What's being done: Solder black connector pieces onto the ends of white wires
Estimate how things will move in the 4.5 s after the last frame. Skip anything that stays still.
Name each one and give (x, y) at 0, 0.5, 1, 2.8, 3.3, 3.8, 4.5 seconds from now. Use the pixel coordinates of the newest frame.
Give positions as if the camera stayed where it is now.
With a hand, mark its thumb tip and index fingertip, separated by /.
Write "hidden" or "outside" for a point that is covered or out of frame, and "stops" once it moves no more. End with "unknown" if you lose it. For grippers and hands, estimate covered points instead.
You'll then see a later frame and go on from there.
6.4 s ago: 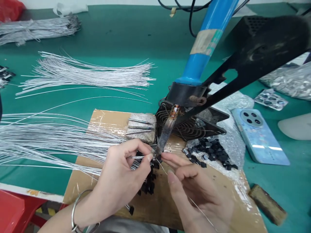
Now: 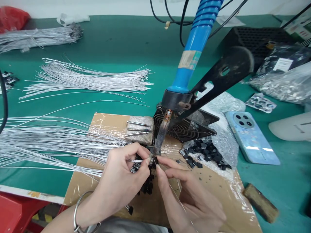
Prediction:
thin silver solder wire: (177, 197) (177, 198) (193, 196) hidden (195, 221) (193, 215) (183, 218)
pair of white wires: hidden hidden hidden (51, 85) (86, 178) (87, 176) (81, 175)
left hand: (149, 161)/(150, 166) (149, 161)/(149, 166) (145, 162)/(147, 168) (102, 77)/(104, 83) (119, 204)/(135, 188) (124, 199)/(136, 186) (147, 196)/(149, 202)
right hand: (159, 172)/(161, 176) (159, 171)/(160, 177) (176, 169)/(179, 172) unknown

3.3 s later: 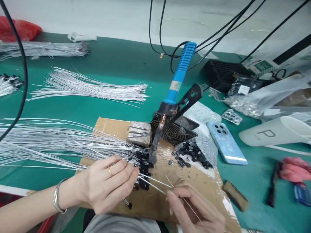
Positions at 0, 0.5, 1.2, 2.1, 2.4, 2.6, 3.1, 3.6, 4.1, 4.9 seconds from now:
thin silver solder wire: (185, 199) (183, 198) (176, 202) (176, 194) (176, 194) (175, 191) (172, 190) (173, 189) (175, 177) (171, 187)
pair of white wires: (97, 168) (96, 168) (89, 168) (90, 165) stops
left hand: (126, 187)/(138, 178) (128, 187)/(137, 178) (147, 187)/(148, 193) (149, 174)/(146, 186) (150, 175)/(145, 186) (152, 175)/(147, 186) (150, 174)/(146, 184) (150, 177)/(146, 189) (146, 175)/(142, 185) (148, 173)/(143, 184)
right hand: (169, 189)/(173, 204) (164, 184)/(167, 200) (158, 188)/(156, 197) (156, 178)/(153, 184) (155, 178)/(152, 184) (158, 176)/(152, 175) (155, 178)/(151, 175) (157, 180)/(151, 181) (176, 166)/(160, 171) (156, 177)/(152, 180)

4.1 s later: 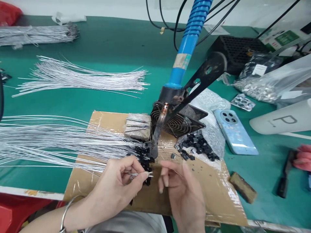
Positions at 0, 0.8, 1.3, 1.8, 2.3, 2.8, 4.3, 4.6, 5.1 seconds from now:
thin silver solder wire: (177, 173) (173, 184) (174, 184) (188, 187) (177, 184) (177, 182) (177, 185) (177, 185) (180, 182)
left hand: (146, 173)/(142, 183) (147, 170)/(143, 181) (149, 168)/(145, 180) (146, 166)/(141, 178) (149, 170)/(143, 182) (150, 169)/(144, 181) (146, 167)/(142, 177) (147, 167)/(144, 177) (146, 170)/(144, 181)
right hand: (179, 162)/(161, 167) (156, 174)/(152, 178) (156, 172)/(151, 174) (172, 170)/(163, 164) (162, 171)/(152, 169) (155, 172)/(152, 175) (155, 173)/(151, 172) (155, 172)/(151, 173) (157, 173)/(154, 178)

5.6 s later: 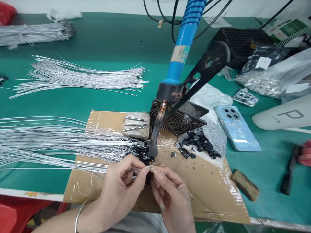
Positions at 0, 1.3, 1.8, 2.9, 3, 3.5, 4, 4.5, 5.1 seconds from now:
thin silver solder wire: (175, 184) (209, 193) (216, 192) (186, 192) (186, 191) (184, 188) (179, 187) (179, 179) (179, 176)
pair of white wires: (83, 165) (82, 165) (82, 165) (85, 164) (85, 164) (83, 164) (83, 160) (84, 150) (85, 149)
small black connector: (185, 156) (182, 159) (181, 161) (155, 170) (155, 170) (153, 166) (151, 157) (150, 150) (152, 148)
left hand: (145, 167)/(144, 177) (145, 166)/(145, 171) (145, 167)/(144, 173) (149, 172)/(147, 177) (148, 172)/(148, 178) (148, 166)/(147, 171) (147, 159)/(146, 166) (147, 151)/(145, 155) (147, 148)/(147, 152)
right hand: (155, 172)/(150, 172) (180, 161)/(183, 157) (183, 164)/(182, 161) (157, 168)/(156, 172) (156, 168)/(155, 172) (178, 169)/(171, 161) (167, 168)/(169, 184) (164, 157)/(166, 172) (165, 156)/(168, 169)

